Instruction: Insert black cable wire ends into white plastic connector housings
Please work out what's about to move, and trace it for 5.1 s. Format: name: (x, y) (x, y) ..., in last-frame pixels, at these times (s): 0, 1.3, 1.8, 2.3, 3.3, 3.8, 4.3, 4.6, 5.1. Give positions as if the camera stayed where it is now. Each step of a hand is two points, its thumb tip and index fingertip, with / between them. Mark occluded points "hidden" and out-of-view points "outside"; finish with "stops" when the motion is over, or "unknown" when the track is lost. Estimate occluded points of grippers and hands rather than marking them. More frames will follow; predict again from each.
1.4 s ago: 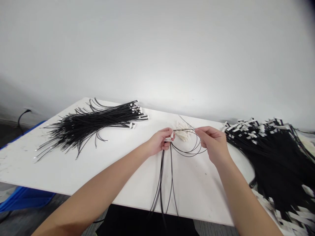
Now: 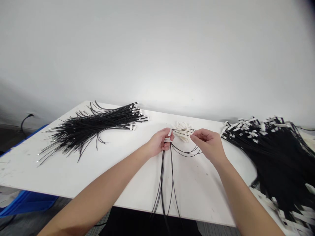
left hand: (171, 129)/(172, 135) (170, 128)/(170, 134) (169, 128)/(170, 134) (170, 128)/(170, 134) (175, 135)/(173, 138) (175, 136)/(173, 139) (173, 133)/(171, 137) (166, 127)/(166, 132) (166, 127)/(166, 132)
right hand: (191, 136)/(194, 139) (192, 137)/(191, 139) (192, 139)/(190, 140) (191, 139)/(189, 140) (189, 138)/(188, 137) (186, 140)/(187, 139) (187, 139)/(189, 136) (179, 150)/(179, 152) (173, 152)/(174, 150)

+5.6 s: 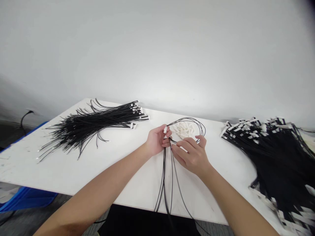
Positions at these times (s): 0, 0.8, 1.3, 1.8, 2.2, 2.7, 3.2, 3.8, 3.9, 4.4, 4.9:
left hand: (167, 126)/(167, 131) (167, 126)/(167, 131) (168, 126)/(168, 132) (168, 127)/(168, 132) (170, 128)/(169, 133) (172, 130)/(169, 133) (172, 131)/(170, 134) (172, 130)/(170, 134) (172, 130)/(170, 134) (175, 133)/(171, 135) (177, 136)/(173, 139)
right hand: (177, 148)/(175, 148) (177, 148)/(175, 150) (196, 131)/(196, 131) (231, 120)/(230, 124) (219, 121)/(216, 119) (191, 135)/(190, 136) (190, 136)/(189, 136) stops

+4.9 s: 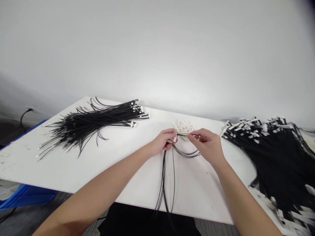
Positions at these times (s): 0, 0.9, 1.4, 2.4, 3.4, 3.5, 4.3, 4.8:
left hand: (178, 135)/(174, 138) (178, 135)/(174, 138) (179, 134)/(175, 139) (172, 129)/(171, 133) stops
right hand: (190, 136)/(190, 136) (187, 138)/(188, 138) (185, 140)/(184, 140) (184, 141)/(183, 137) (212, 125)/(212, 127) (224, 121)/(221, 123) (197, 131)/(197, 131) (195, 135)/(197, 137)

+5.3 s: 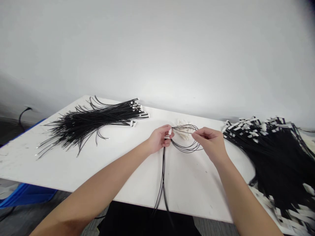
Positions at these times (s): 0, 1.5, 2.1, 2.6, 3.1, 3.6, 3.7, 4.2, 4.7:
right hand: (193, 136)/(195, 137) (193, 138)/(191, 140) (194, 138)/(192, 139) (193, 139)/(191, 140) (194, 139)/(192, 140) (193, 139)/(191, 140) (194, 139)/(191, 140) (194, 137)/(192, 137) (190, 138)/(188, 136)

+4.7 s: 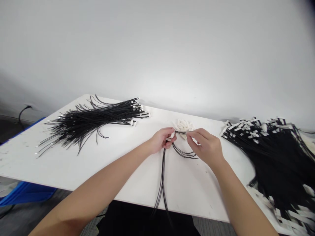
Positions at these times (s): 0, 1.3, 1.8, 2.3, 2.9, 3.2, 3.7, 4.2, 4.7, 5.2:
left hand: (176, 130)/(173, 134) (169, 124)/(167, 129) (170, 125)/(171, 130) (174, 130)/(171, 134) (174, 128)/(170, 134) (174, 128)/(171, 134) (173, 129)/(172, 135) (174, 130)/(173, 137) stops
right hand: (191, 138)/(189, 136) (182, 141)/(183, 138) (179, 143)/(175, 139) (177, 146)/(170, 143) (172, 152)/(169, 154) (173, 150)/(170, 154) (172, 149)/(170, 153) (173, 151)/(171, 155) stops

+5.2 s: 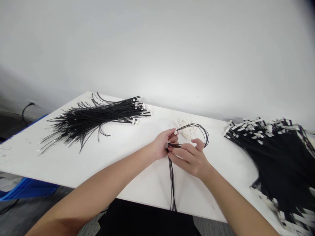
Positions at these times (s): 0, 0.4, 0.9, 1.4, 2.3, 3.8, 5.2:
left hand: (177, 128)/(177, 135) (177, 128)/(176, 135) (174, 126)/(173, 132) stops
right hand: (176, 152)/(172, 156) (177, 150)/(174, 154) (179, 151)/(177, 150) (215, 123)/(214, 123) (198, 134)/(199, 134) (197, 135)/(198, 134) (191, 140)/(189, 141)

